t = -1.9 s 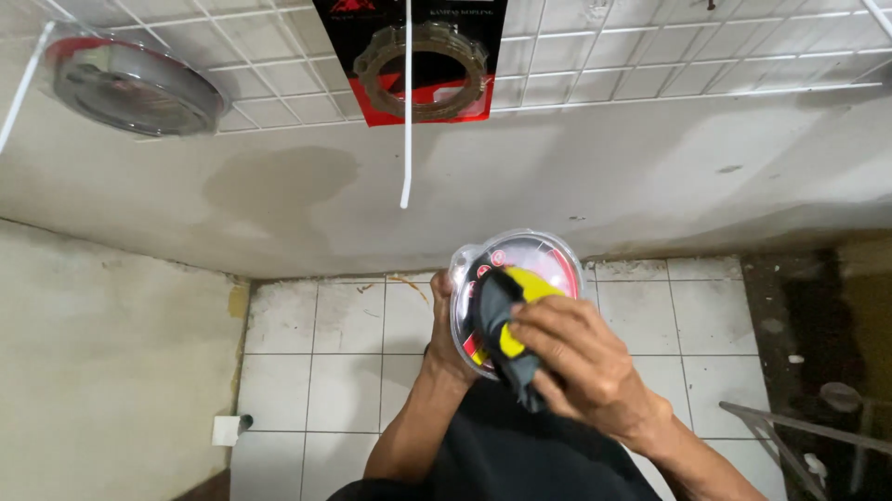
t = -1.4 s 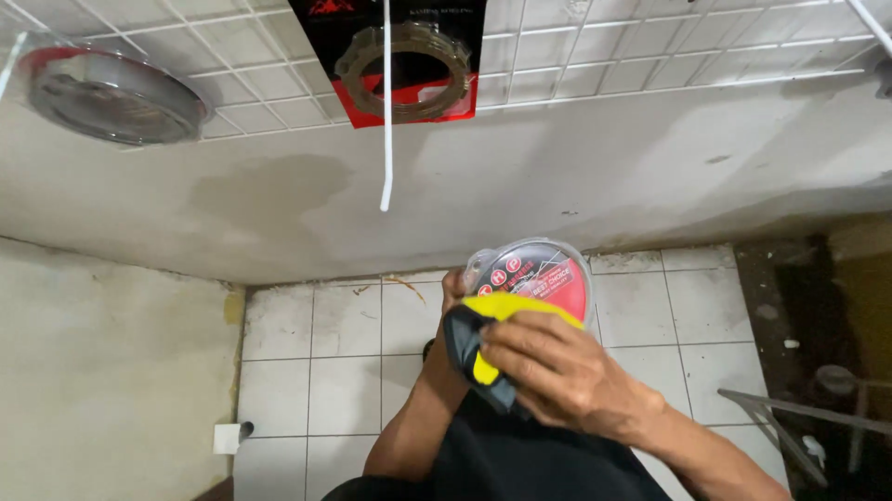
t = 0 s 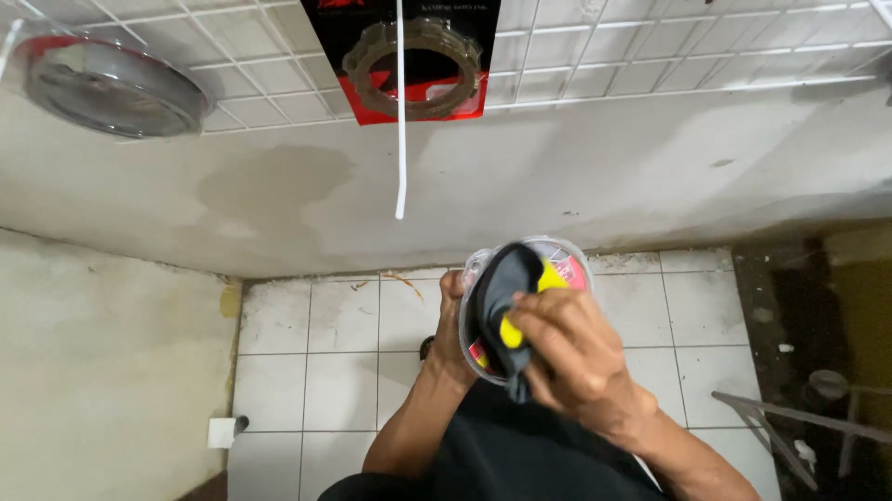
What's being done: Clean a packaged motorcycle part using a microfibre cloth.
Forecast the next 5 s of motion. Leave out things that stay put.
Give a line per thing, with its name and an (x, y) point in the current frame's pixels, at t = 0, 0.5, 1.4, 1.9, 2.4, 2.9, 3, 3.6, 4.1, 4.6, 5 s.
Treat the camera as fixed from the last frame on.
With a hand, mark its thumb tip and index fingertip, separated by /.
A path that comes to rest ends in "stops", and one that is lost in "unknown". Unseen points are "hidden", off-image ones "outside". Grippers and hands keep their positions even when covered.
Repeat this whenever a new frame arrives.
round clear brake shoe package: (524, 306) (529, 291) (505, 268) (530, 240) (545, 260) (540, 265) (540, 260) (523, 253) (526, 267) (526, 265) (529, 261)
grey and yellow microfibre cloth: (513, 313) (500, 320) (551, 287) (577, 284) (614, 288) (616, 259) (629, 245) (571, 227) (572, 219) (567, 234) (566, 247)
left hand: (465, 274)/(509, 271) (458, 268)/(510, 264) (448, 242)/(493, 230) (545, 254)/(490, 181) (525, 253)/(486, 192) (518, 284)/(529, 233) (510, 280)/(524, 229) (479, 257)/(521, 230) (468, 245)/(524, 224) (472, 241)/(522, 230) (476, 243)/(522, 227)
right hand: (529, 341)/(517, 312) (517, 341)/(493, 320) (550, 306)/(539, 282) (557, 317)/(552, 275) (618, 264)/(602, 257) (620, 244)/(612, 266) (612, 232)/(612, 253) (555, 274)/(557, 244) (548, 260)/(545, 244) (548, 273)/(545, 258) (552, 283)/(545, 255)

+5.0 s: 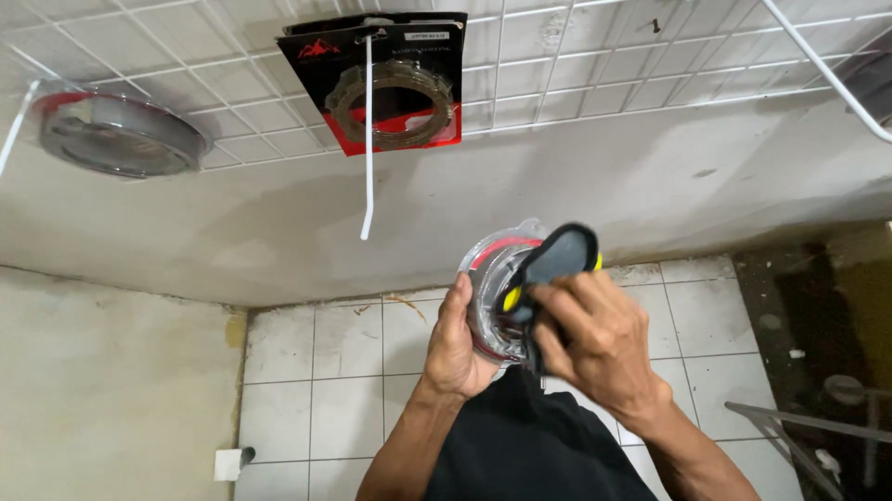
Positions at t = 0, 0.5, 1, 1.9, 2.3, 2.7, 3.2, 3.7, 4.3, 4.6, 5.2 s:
round clear brake shoe package: (516, 295) (528, 292) (520, 299) (480, 256) (502, 281) (515, 268) (526, 267) (550, 283) (523, 255) (529, 290) (506, 243)
grey and yellow microfibre cloth: (549, 281) (512, 300) (576, 264) (514, 380) (582, 313) (583, 328) (617, 295) (644, 291) (574, 327) (619, 288) (528, 346)
left hand: (464, 280)/(507, 263) (463, 281)/(504, 273) (463, 281)/(513, 266) (403, 274)/(449, 232) (425, 270)/(479, 246) (442, 293)/(466, 240) (489, 264)/(490, 223) (456, 296)/(504, 234) (480, 254)/(483, 227) (478, 284)/(492, 226) (469, 255)/(459, 226)
right hand: (539, 316)/(530, 290) (522, 337)/(508, 310) (563, 294)/(549, 274) (530, 368)/(519, 360) (586, 289)/(568, 307) (583, 296)/(565, 295) (604, 256)/(600, 284) (635, 258)/(628, 268) (592, 291)/(569, 290) (603, 261)/(607, 271) (542, 310)/(533, 341)

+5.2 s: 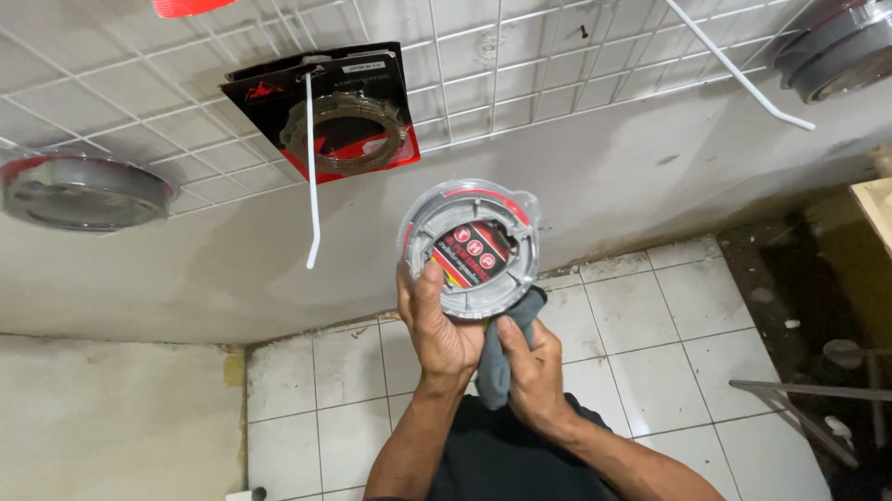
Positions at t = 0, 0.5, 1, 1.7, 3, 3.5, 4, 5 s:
round clear brake shoe package: (470, 250) (493, 258) (487, 263) (511, 283) (508, 266) (536, 282) (531, 288) (521, 286)
grey and yellow microfibre cloth: (503, 348) (526, 256) (538, 273) (545, 272) (546, 314) (600, 295) (599, 289) (593, 329)
left hand: (434, 267)/(423, 239) (488, 285)/(469, 249) (473, 298)/(457, 249) (511, 310)/(489, 261) (517, 298)/(485, 265) (519, 340)/(500, 267) (543, 305)/(537, 269) (507, 317)/(482, 259)
right hand: (512, 311)/(507, 342) (506, 288)/(498, 255) (516, 302)/(517, 283) (538, 292)/(533, 269) (547, 290)/(543, 304) (581, 282)/(586, 260) (579, 271)/(588, 267) (604, 285)/(574, 305)

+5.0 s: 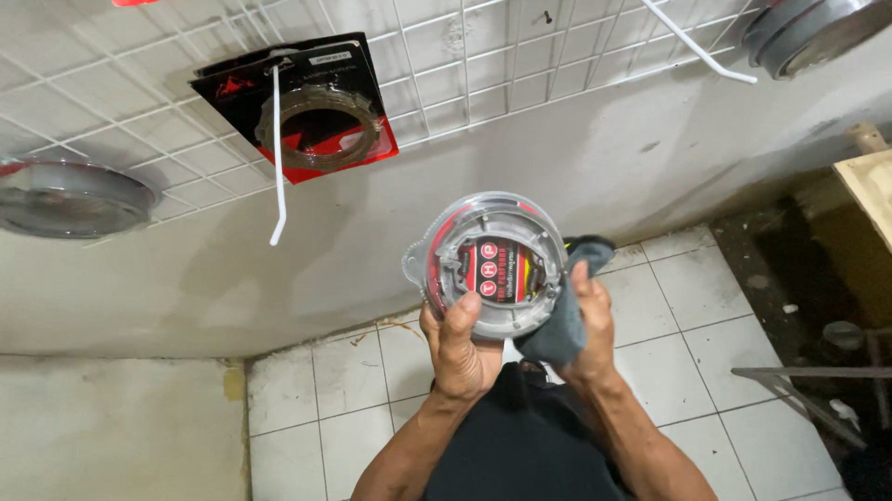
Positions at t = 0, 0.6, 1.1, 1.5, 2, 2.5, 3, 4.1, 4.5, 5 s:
round clear brake shoe package: (491, 267) (525, 253) (493, 257) (507, 275) (501, 256) (527, 185) (522, 190) (507, 200) (489, 187) (505, 197)
grey and yellow microfibre cloth: (567, 309) (596, 298) (527, 316) (541, 258) (545, 234) (593, 291) (570, 302) (566, 301) (647, 281) (621, 223)
left hand: (477, 296)/(454, 243) (520, 269)/(435, 220) (490, 271)/(463, 202) (466, 280)/(494, 224) (468, 255)/(484, 183) (574, 236)/(523, 126) (569, 254)/(591, 182) (471, 213)/(486, 167) (457, 203)/(470, 164) (467, 204)/(487, 169)
right hand: (576, 265)/(549, 286) (589, 272)/(588, 286) (521, 330)/(518, 303) (527, 263)/(538, 243) (531, 259)/(524, 239) (594, 274)/(567, 241) (544, 270)/(545, 225) (548, 261)/(541, 246) (655, 268)/(654, 235) (602, 248)/(633, 231)

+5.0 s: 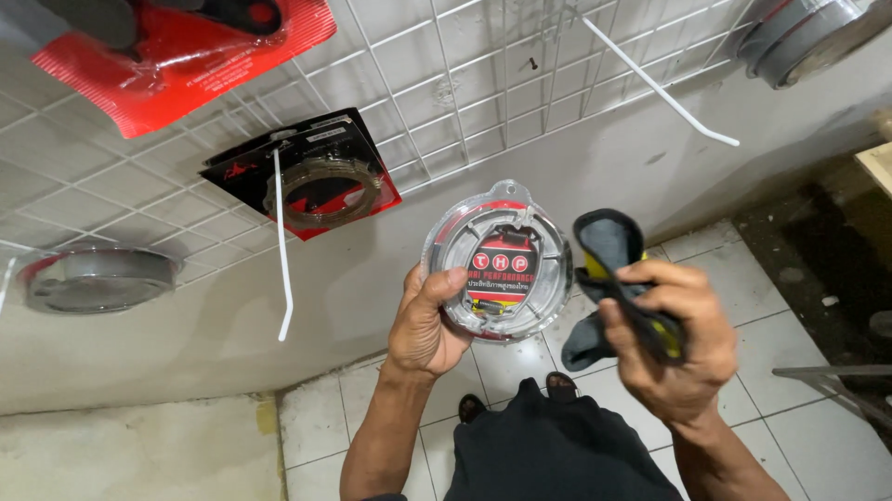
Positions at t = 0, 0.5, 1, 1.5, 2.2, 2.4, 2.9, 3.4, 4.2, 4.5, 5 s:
round clear brake shoe package: (498, 267) (493, 274) (490, 276) (488, 274) (486, 286) (477, 286) (482, 273) (621, 310) (725, 191) (803, 122) outside
grey and yellow microfibre cloth: (616, 289) (550, 290) (556, 273) (549, 270) (554, 256) (585, 281) (565, 369) (658, 380) (719, 314) (773, 276) (841, 224)
left hand: (460, 279)/(478, 238) (474, 297)/(483, 251) (473, 299)/(483, 255) (474, 299)/(482, 251) (474, 310)/(478, 258) (459, 314)/(457, 268) (461, 325)/(455, 263) (539, 361)/(534, 280) (661, 280)/(655, 136) (729, 222)/(720, 43) unknown
right hand: (599, 315)/(628, 299) (548, 336)/(515, 293) (546, 326)/(513, 282) (539, 323)/(505, 282) (537, 281)/(511, 252) (587, 256)/(580, 253) (594, 314)/(573, 334) (672, 320)/(667, 295) (778, 258)/(781, 244) (840, 214)/(845, 195) outside

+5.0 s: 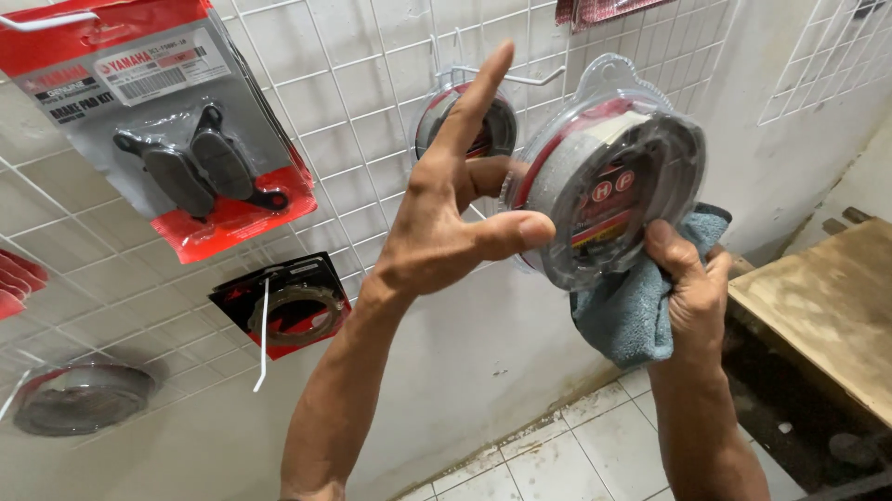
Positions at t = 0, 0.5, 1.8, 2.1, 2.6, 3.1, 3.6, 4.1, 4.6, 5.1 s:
round clear brake shoe package: (606, 188) (587, 181) (540, 181) (529, 174) (497, 161) (475, 147) (484, 144) (478, 147) (469, 143) (463, 137)
grey and yellow microfibre cloth: (641, 292) (632, 287) (588, 268) (578, 255) (554, 232) (528, 216) (531, 213) (543, 217) (562, 282) (546, 407)
left hand: (552, 234)/(499, 54) (560, 216)/(555, 67) (538, 186)/(514, 72) (514, 185)/(486, 84) (482, 159)/(451, 93) (468, 145)/(429, 111) (464, 146)/(430, 123) (459, 148)/(424, 132) (450, 143)/(420, 123) (452, 144)/(400, 107)
right hand: (667, 237)/(677, 228) (655, 227)/(660, 225) (602, 211)/(601, 218) (582, 202)/(579, 215) (546, 186)/(543, 203) (522, 174)/(517, 182) (523, 173)/(525, 180) (565, 192)/(568, 190) (581, 238)/(582, 242) (538, 346)/(550, 357)

